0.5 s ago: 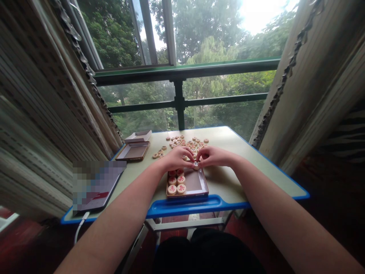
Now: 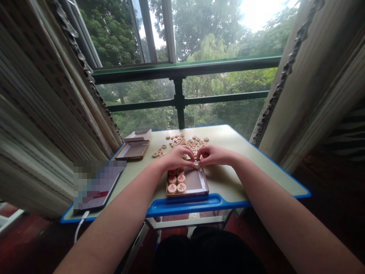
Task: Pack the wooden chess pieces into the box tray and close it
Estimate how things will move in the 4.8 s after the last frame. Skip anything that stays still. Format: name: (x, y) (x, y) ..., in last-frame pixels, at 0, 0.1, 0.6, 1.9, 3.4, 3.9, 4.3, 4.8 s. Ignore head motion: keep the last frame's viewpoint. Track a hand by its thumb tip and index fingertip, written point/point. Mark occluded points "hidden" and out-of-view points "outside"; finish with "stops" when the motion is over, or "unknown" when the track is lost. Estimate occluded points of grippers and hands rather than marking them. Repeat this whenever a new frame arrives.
left hand: (196, 166)/(195, 162) (196, 166)/(195, 162) (197, 165)/(195, 162) (160, 146)/(162, 141) (174, 144)/(175, 139) (176, 145)/(177, 138) (183, 147)/(181, 142) (186, 151)/(185, 144)
right hand: (198, 166)/(197, 162) (198, 166)/(197, 162) (198, 164)/(197, 161) (197, 143)/(199, 148) (196, 145)/(199, 151) (198, 147)/(197, 149) (196, 147)/(196, 149) (193, 149)/(193, 149)

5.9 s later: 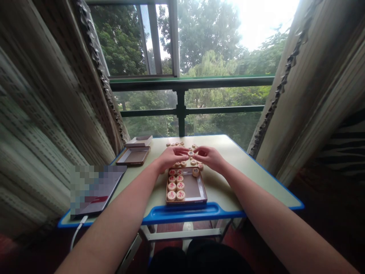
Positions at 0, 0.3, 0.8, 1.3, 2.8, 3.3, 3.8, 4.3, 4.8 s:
round wooden chess piece: (190, 153) (190, 155) (191, 158) (190, 161) (194, 177) stops
left hand: (190, 159)/(191, 151) (191, 159)/(191, 153) (191, 163)/(191, 157) (190, 165)/(191, 161) (195, 181)/(195, 177) (195, 182)/(193, 179) stops
right hand: (191, 156)/(193, 155) (191, 157)/(193, 156) (193, 162)/(192, 159) (192, 164)/(193, 162) (198, 173)/(195, 170) stops

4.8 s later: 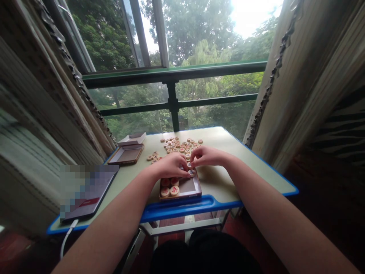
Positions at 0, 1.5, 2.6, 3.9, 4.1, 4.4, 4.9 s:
left hand: (192, 176)/(188, 174) (160, 148)/(164, 144) (162, 151)/(161, 150) (180, 149)/(181, 145) (181, 147)/(181, 143) (184, 150)/(184, 144) (185, 150)/(184, 146)
right hand: (191, 166)/(191, 164) (185, 151)/(182, 149) (185, 150)/(184, 150) (183, 153)/(181, 147) (184, 150)/(182, 145) (185, 148)/(184, 144) (185, 150)/(185, 146)

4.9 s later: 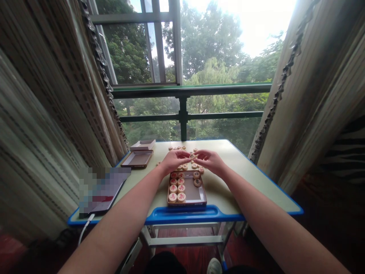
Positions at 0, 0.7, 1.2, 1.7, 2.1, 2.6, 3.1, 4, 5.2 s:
round wooden chess piece: (193, 157) (193, 158) (193, 159) (193, 166) (196, 175) (197, 181) stops
left hand: (193, 160)/(192, 156) (194, 161)/(193, 157) (193, 162)/(193, 158) (193, 171)/(193, 166) (195, 179)/(195, 174) (196, 185)/(195, 179) (197, 185)/(195, 180) (196, 184)/(195, 180) (180, 156)/(181, 156)
right hand: (193, 160)/(193, 156) (193, 161)/(195, 159) (193, 162)/(194, 160) (195, 169)/(196, 167) (198, 178)/(198, 175) (199, 183)/(200, 180) (199, 183)/(200, 180) (200, 183)/(199, 180) (204, 161)/(203, 161)

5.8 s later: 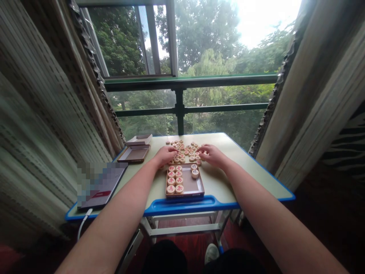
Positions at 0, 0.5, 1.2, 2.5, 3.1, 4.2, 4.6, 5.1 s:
left hand: (178, 153)/(180, 153) (170, 154)/(176, 151) (167, 149)/(172, 145) (159, 148)/(162, 145) (173, 150)/(177, 150) (183, 147)/(182, 152) (181, 146)/(180, 152) (180, 146)/(179, 152)
right hand: (200, 154)/(196, 153) (198, 155)/(195, 154) (199, 151)/(196, 151) (203, 150)/(198, 150) (203, 147)/(198, 147) (198, 151)/(195, 150) (195, 150)/(195, 150) (194, 153)/(193, 150)

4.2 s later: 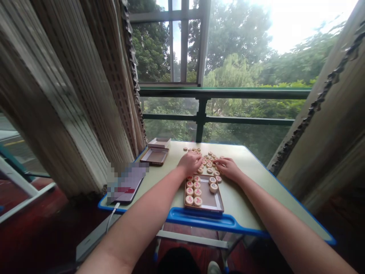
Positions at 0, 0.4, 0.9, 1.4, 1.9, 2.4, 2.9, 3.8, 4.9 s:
round wooden chess piece: hidden hidden hidden (209, 157) (212, 157) (212, 160) (214, 163) (218, 198) (218, 198)
left hand: (203, 158)/(202, 162) (202, 157)/(199, 163) (200, 156)/(198, 162) (208, 160)/(208, 157) (211, 163)/(211, 158) (212, 164)/(210, 157) (213, 169)/(211, 164) (216, 199)/(216, 195) (214, 200)/(212, 199)
right hand: (217, 164)/(213, 162) (214, 162)/(213, 161) (213, 165)/(212, 162) (208, 161)/(209, 155) (212, 159)/(214, 158) (214, 163)/(212, 158) (215, 169)/(213, 164) (221, 202)/(218, 196) (218, 203)/(216, 198)

